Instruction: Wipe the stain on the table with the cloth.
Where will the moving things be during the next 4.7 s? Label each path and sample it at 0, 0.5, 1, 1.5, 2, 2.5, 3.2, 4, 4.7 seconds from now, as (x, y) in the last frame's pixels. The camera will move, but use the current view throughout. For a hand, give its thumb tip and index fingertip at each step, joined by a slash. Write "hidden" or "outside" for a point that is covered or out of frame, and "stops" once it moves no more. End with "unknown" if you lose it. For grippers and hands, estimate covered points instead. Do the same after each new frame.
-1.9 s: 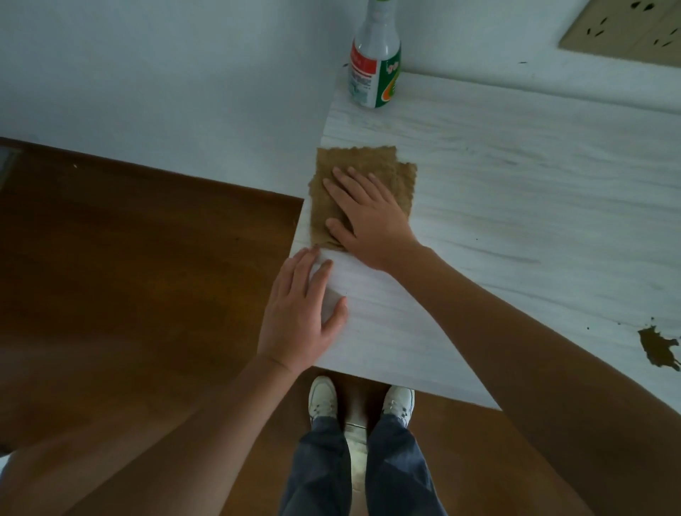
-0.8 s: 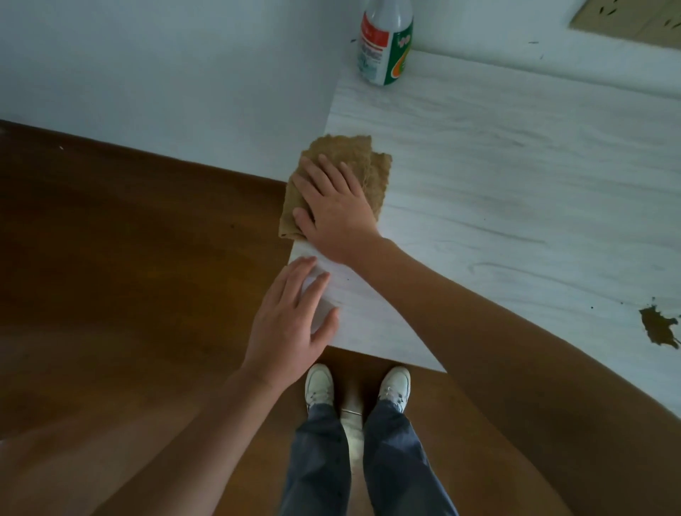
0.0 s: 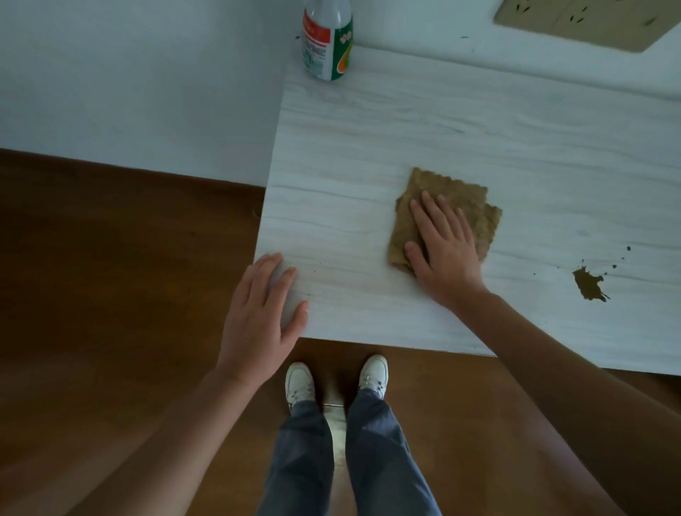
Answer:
brown cloth: (443, 223) (302, 208) (464, 261) (400, 277) (315, 282) (374, 305) (401, 291) (480, 211) (491, 102)
left hand: (302, 301)/(287, 270) (279, 326)/(268, 301) (285, 324)/(272, 298) (283, 328)/(266, 301) (253, 317)/(244, 290) (267, 320)/(260, 291) (298, 314)/(282, 284) (391, 220)/(375, 197) (393, 216)/(377, 186)
right hand: (408, 241)/(417, 202) (267, 231)/(269, 192) (433, 282)/(434, 241) (365, 301)/(363, 257) (283, 314)/(279, 268) (338, 331)/(339, 283) (369, 311)/(374, 267) (451, 210)/(470, 175) (460, 108)/(469, 78)

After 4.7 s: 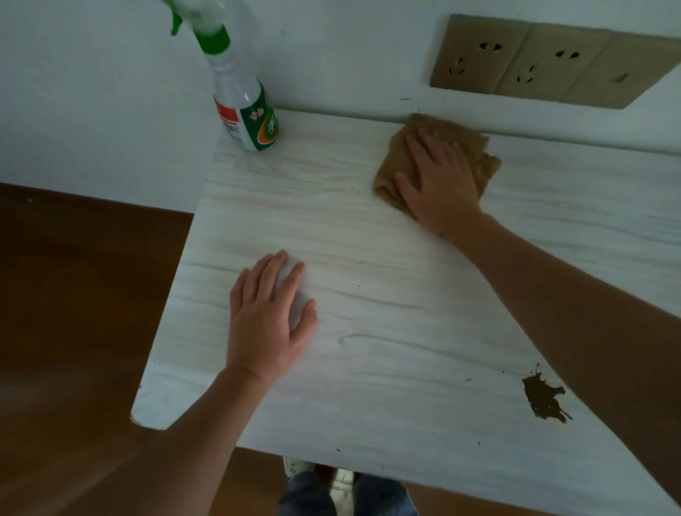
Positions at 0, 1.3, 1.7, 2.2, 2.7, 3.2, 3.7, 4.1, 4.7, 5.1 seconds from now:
brown cloth: (436, 167) (391, 278) (495, 171) (457, 278) (516, 214) (413, 380) (472, 321) (433, 348) (429, 395) (409, 285)
left hand: (307, 299)/(296, 263) (307, 300)/(296, 265) (307, 300)/(296, 266) (307, 301)/(296, 266) (310, 301)/(297, 266) (341, 351)/(326, 309) (339, 358)/(330, 315) (339, 356)/(329, 315) (337, 356)/(330, 316) (331, 354)/(326, 314)
right hand: (398, 176)/(413, 141) (368, 314)/(358, 263) (458, 184)/(472, 145) (437, 310)/(426, 257) (472, 227)/(496, 186) (380, 409)/(381, 349) (430, 338)/(449, 287) (394, 368)/(401, 313) (388, 422)/(398, 363) (371, 301)/(383, 256)

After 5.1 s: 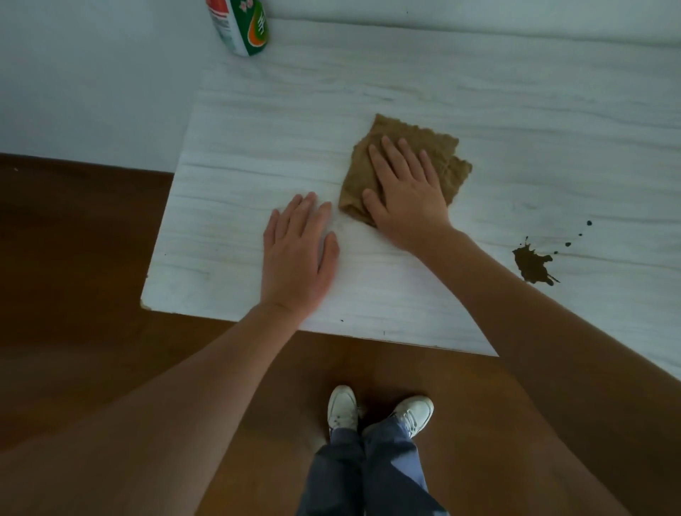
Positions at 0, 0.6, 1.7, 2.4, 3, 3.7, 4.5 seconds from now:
brown cloth: (403, 173) (375, 307) (326, 290) (462, 274) (538, 186) (538, 151) (522, 164)
left hand: (330, 230)/(324, 201) (269, 259)/(261, 226) (227, 278)/(218, 244) (400, 246)/(385, 228) (411, 253)/(387, 223) (410, 253)/(386, 223) (443, 223)/(423, 191)
right hand: (367, 190)/(377, 149) (345, 340)/(341, 291) (296, 316)/(297, 265) (437, 286)/(433, 240) (506, 203)/(512, 161) (508, 163)/(513, 124) (492, 186)/(483, 147)

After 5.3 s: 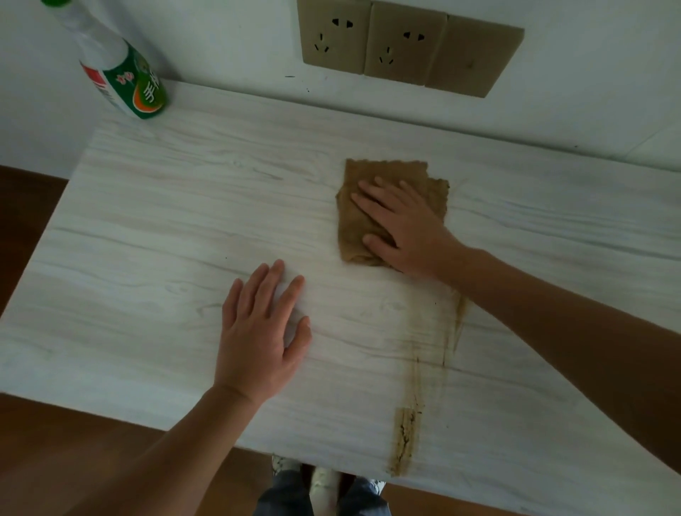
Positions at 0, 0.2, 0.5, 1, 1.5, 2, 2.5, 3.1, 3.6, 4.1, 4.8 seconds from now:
brown cloth: (390, 213) (405, 176) (393, 190) (445, 165) (449, 238) (465, 291) (532, 192) (509, 251) (418, 335) (433, 202) (399, 168)
right hand: (365, 235)/(357, 195) (380, 184)/(380, 149) (364, 205)/(362, 171) (422, 170)/(420, 142) (441, 255)/(420, 226) (448, 321)/(432, 279) (511, 202)/(512, 170) (493, 268)/(486, 231) (407, 369)/(386, 325) (407, 218)/(409, 185) (373, 181)/(377, 150)

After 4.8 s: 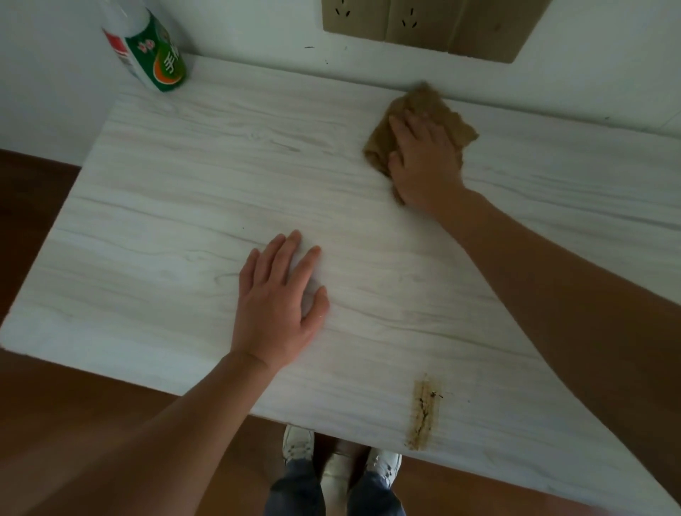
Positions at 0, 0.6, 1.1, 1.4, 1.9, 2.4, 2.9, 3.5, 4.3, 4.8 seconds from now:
brown cloth: (419, 139) (494, 255) (378, 354) (351, 387) (473, 388) (429, 397) (356, 386) (422, 397) (555, 377) (537, 306)
left hand: (319, 285)/(310, 248) (319, 285)/(310, 248) (318, 287)/(311, 254) (296, 338)/(298, 297) (300, 341)/(298, 296) (294, 338)/(297, 296) (296, 338)/(298, 294) (297, 340)/(297, 295) (359, 359)/(338, 317) (431, 303)/(415, 260)
right hand: (393, 152)/(397, 122) (474, 277)/(467, 234) (347, 381)/(346, 328) (317, 412)/(321, 357) (436, 392)/(462, 349) (398, 418)/(411, 366) (317, 412)/(330, 358) (383, 419)/(401, 368) (529, 400)/(525, 345) (520, 334)/(499, 293)

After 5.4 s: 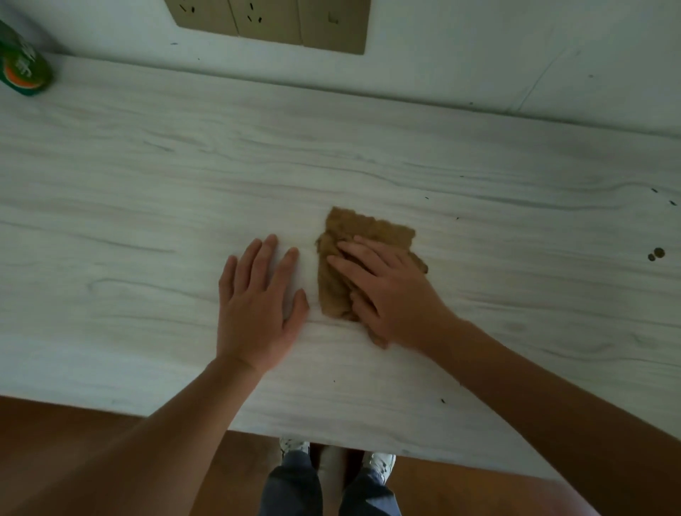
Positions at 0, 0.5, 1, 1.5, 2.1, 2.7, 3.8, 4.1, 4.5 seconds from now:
brown cloth: (368, 268) (396, 162) (449, 148) (486, 146) (497, 142) (413, 290) (418, 201) (401, 229) (356, 399)
right hand: (355, 292)/(338, 258) (372, 183)/(371, 152) (423, 161)/(426, 133) (460, 157)/(462, 129) (476, 143)/(485, 115) (405, 317)/(389, 282) (400, 221)/(399, 188) (377, 253)/(381, 216) (330, 438)/(327, 387)

